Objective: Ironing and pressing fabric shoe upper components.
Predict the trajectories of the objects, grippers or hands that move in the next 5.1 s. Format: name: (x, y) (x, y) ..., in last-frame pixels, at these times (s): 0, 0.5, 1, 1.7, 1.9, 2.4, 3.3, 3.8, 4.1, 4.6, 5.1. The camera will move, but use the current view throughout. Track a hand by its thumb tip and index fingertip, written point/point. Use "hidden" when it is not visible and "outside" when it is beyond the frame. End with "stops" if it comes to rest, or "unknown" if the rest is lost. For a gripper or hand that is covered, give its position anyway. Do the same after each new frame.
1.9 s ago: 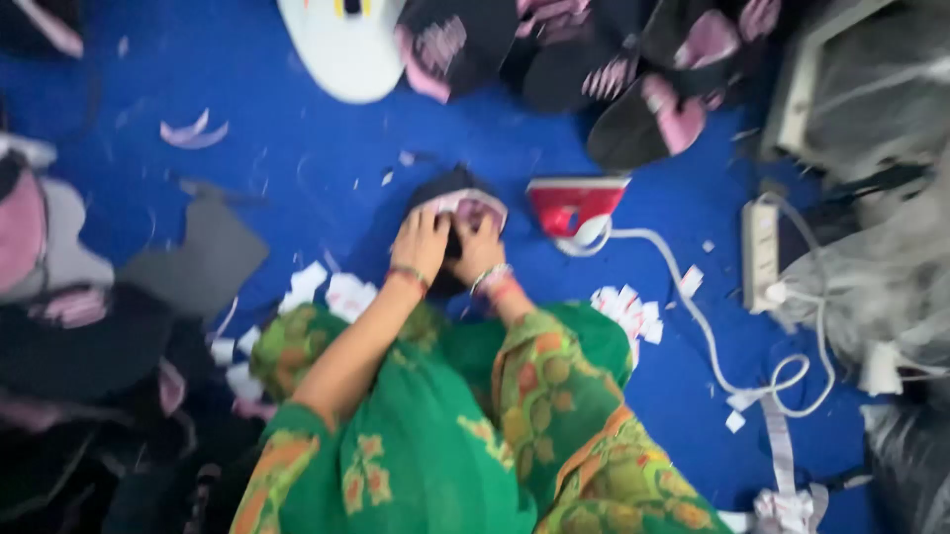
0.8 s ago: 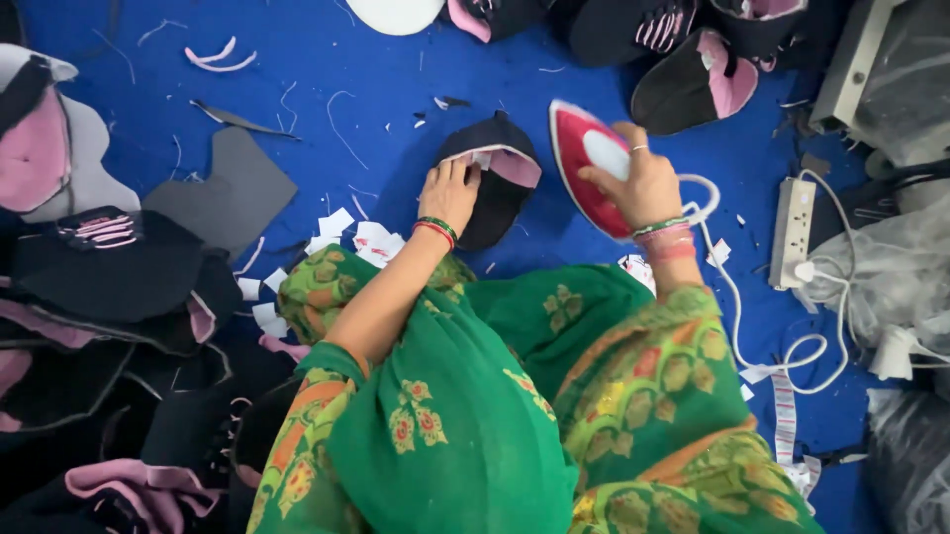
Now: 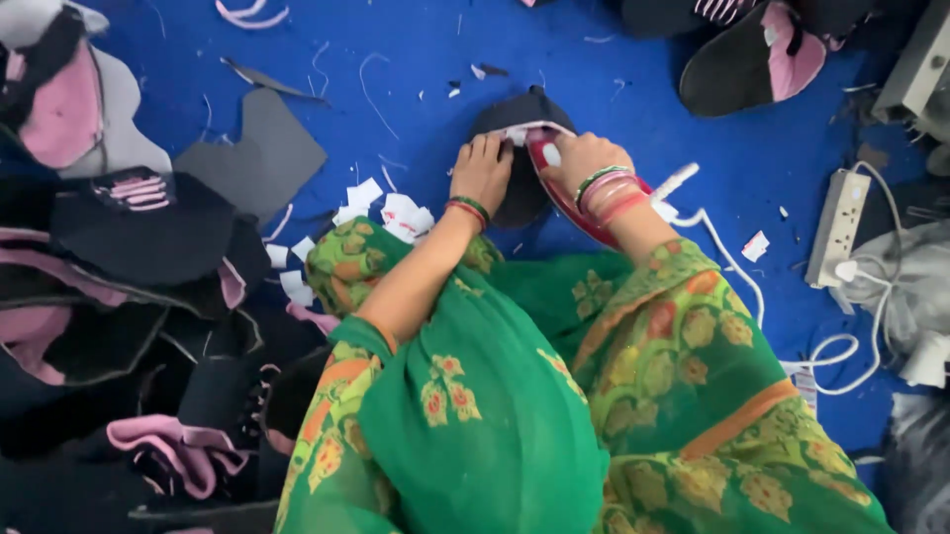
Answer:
red and white electric iron: (579, 181) (569, 162) (571, 184) (549, 165) (576, 164) (534, 168) (612, 228) (680, 126) (656, 148) (672, 170) (672, 170)
black shoe upper with pink lining: (520, 153) (519, 152) (520, 153) (515, 146) (519, 147) (493, 150) (499, 158) (498, 148) hidden hidden hidden
black shoe upper with pink lining: (142, 227) (142, 227) (142, 227) (142, 227) (142, 227) (142, 227) (142, 227) (142, 227) (142, 227) (110, 290) (340, 132)
left hand: (501, 168)/(506, 142) (501, 161)/(505, 135) (488, 172)/(495, 143) (478, 181)/(484, 124) (476, 179)/(489, 124) (457, 182)/(478, 127) (460, 168)/(481, 142) (488, 94)/(489, 106) outside (219, 253)/(121, 204) (259, 101)/(261, 80)
right hand: (543, 174)/(564, 151) (528, 158)/(540, 122) (536, 170)/(555, 142) (509, 142)/(531, 112) (535, 153)/(554, 134) (497, 136)/(516, 116) (582, 206)/(609, 174) (654, 140)/(682, 143) (638, 165)/(662, 166) (599, 233)/(613, 216) (526, 249)/(523, 236)

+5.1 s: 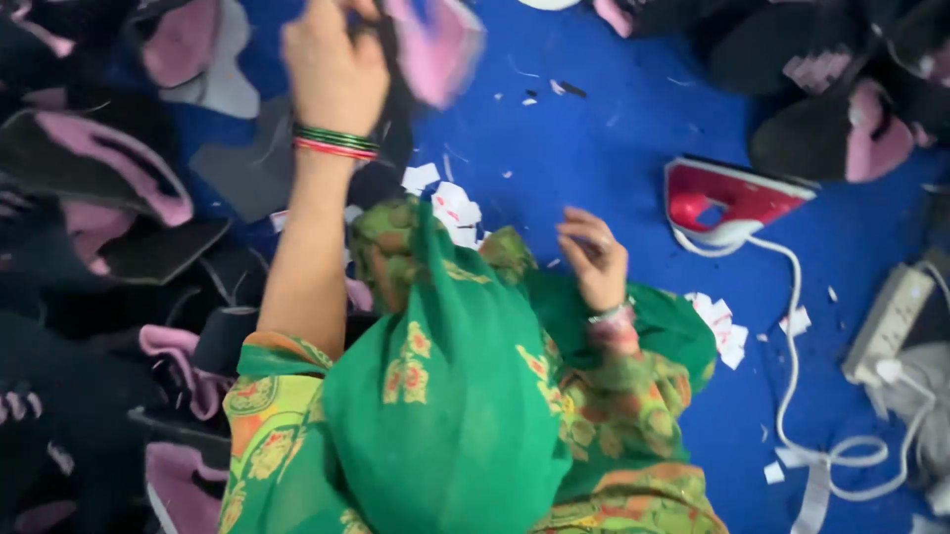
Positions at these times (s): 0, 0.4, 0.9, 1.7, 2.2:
black shoe upper with pink lining: (416, 52) (592, 174) (577, 182) stops
left hand: (355, 32)/(362, 11) (517, 175)/(541, 147) (490, 158)/(510, 149) (563, 136)/(538, 160) (539, 174)/(539, 179)
right hand: (563, 243)/(563, 230) (570, 221)/(626, 172) (594, 223)/(614, 201) (618, 215)/(613, 233) (592, 213)/(614, 185)

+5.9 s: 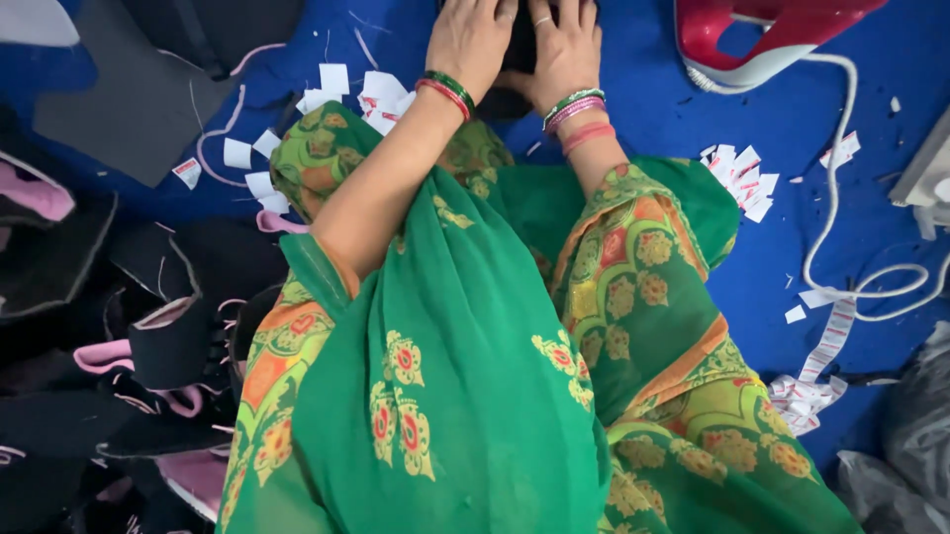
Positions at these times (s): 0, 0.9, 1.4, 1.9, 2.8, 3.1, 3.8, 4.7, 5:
red and white electric iron: (764, 30) (734, 0) (556, 21) (558, 55) (559, 43) (536, 6) (544, 8) outside (863, 3)
black shoe upper with pink lining: (512, 52) (528, 14) outside outside outside outside outside outside (589, 38)
right hand: (502, 80)/outside (724, 1)/outside (540, 23)/outside (554, 24)/outside (553, 16)/outside outside outside (759, 7)/(822, 0) (735, 25)/(778, 18)

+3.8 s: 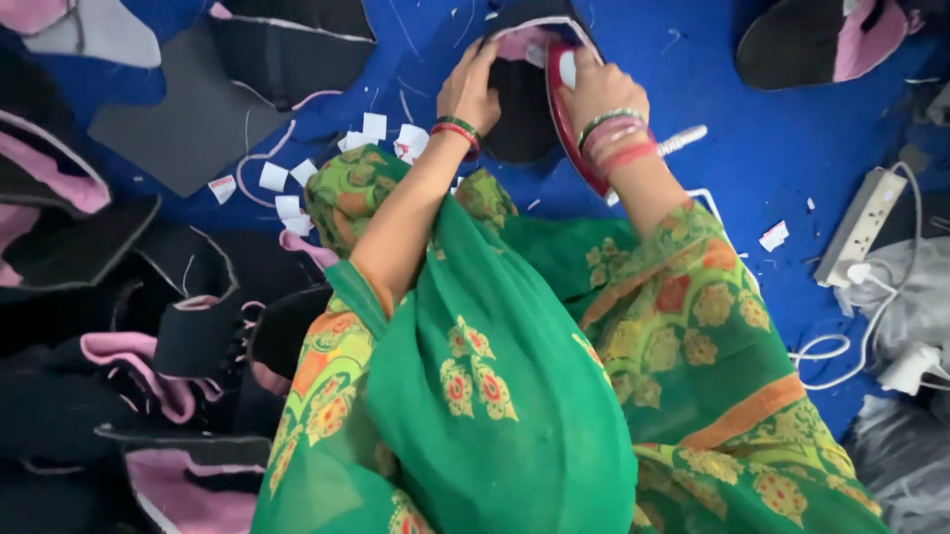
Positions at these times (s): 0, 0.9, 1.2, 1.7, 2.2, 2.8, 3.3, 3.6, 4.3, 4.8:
red and white electric iron: (586, 116) (837, 124) (813, 137) (748, 164) stops
black shoe upper with pink lining: (531, 82) (549, 99) (600, 144) hidden hidden hidden hidden hidden hidden hidden
black shoe upper with pink lining: (294, 47) (294, 47) (294, 47) (294, 47) (555, 132) (561, 149) (543, 142) (546, 138) (534, 152) (549, 137)
pink fabric strip: hidden hidden hidden hidden hidden (501, 210) (493, 182) hidden hidden hidden
left hand: (486, 97)/(497, 40) (512, 101)/(516, 82) (634, 56)/(642, 46) (409, 77)/(407, 16) (535, 99)/(545, 96) (480, 192)/(508, 150) (458, 163)/(458, 160) (301, 101)/(293, 105) (427, 153)/(415, 145) (536, 155)/(542, 131)
right hand: (557, 97)/(583, 70) (719, 136)/(762, 136) (700, 148)/(731, 146) (657, 208)/(673, 194) (539, 186)/(563, 159) (573, 182)/(598, 165) (534, 159)/(556, 107) (533, 163)/(550, 110) (541, 162)/(557, 124) (554, 155)/(565, 118)

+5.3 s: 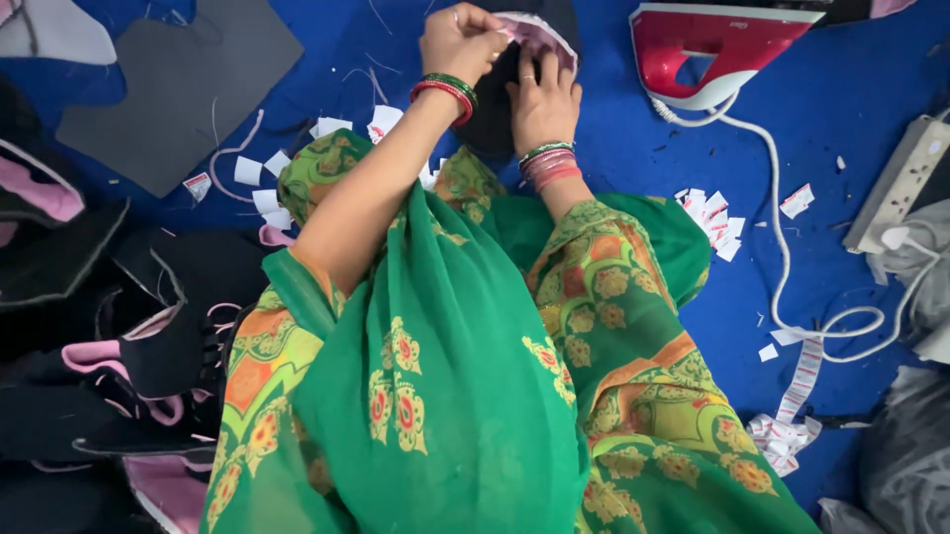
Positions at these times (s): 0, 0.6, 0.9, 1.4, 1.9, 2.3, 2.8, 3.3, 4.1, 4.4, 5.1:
red and white electric iron: (712, 53) (712, 53) (712, 53) (712, 53) (712, 53) (712, 53) (628, 97) (542, 74) (527, 69) stops
black shoe upper with pink lining: (517, 71) (513, 72) (511, 71) (504, 78) (500, 91) (509, 86) (506, 61) (502, 58) (503, 46) (505, 33) (501, 35)
left hand: (499, 30)/(499, 26) (511, 34)/(506, 23) (512, 34)/(504, 24) (477, 70)/(500, 31) (482, 70)/(496, 33) (471, 66)/(490, 28) (465, 65)/(493, 18) (460, 68)/(488, 22) (458, 61)/(485, 27) (458, 47)/(467, 13) (449, 56)/(465, 15)
right hand: (511, 86)/(528, 43) (514, 90)/(531, 44) (515, 91)/(527, 42) (509, 96)/(523, 39) (507, 93)/(520, 39) (623, 130)/(659, 128) (644, 79)/(687, 32) (515, 56)/(544, 7) (512, 53)/(536, 2) (511, 55)/(532, 4) (501, 65)/(520, 11)

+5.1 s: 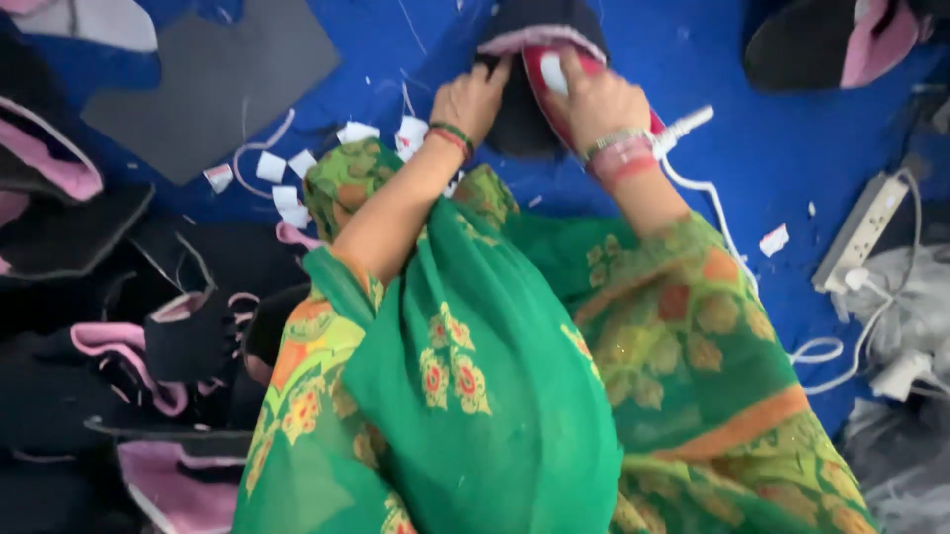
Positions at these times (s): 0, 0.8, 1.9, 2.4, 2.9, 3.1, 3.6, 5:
red and white electric iron: (582, 101) (570, 95) (705, 153) (704, 140) (707, 155) stops
black shoe upper with pink lining: (534, 74) (523, 67) (567, 108) hidden hidden hidden hidden hidden
black shoe upper with pink lining: (42, 153) (42, 153) (42, 153) (42, 153) (167, 132) (525, 127) (540, 134) (528, 131)
left hand: (489, 88)/(508, 53) (478, 88)/(505, 49) (645, 10)/outside (276, 5)/outside (346, 81)/(335, 78) (538, 130)/(546, 92) (503, 127)/(532, 117) (402, 154)/(401, 150)
right hand: (545, 99)/(567, 54) (544, 81)/(573, 47) (690, 172)/(715, 167) (656, 193)/(673, 181) (527, 256)/(526, 243) (511, 217)/(530, 187) (582, 174)/(598, 177) (515, 179)/(540, 112)

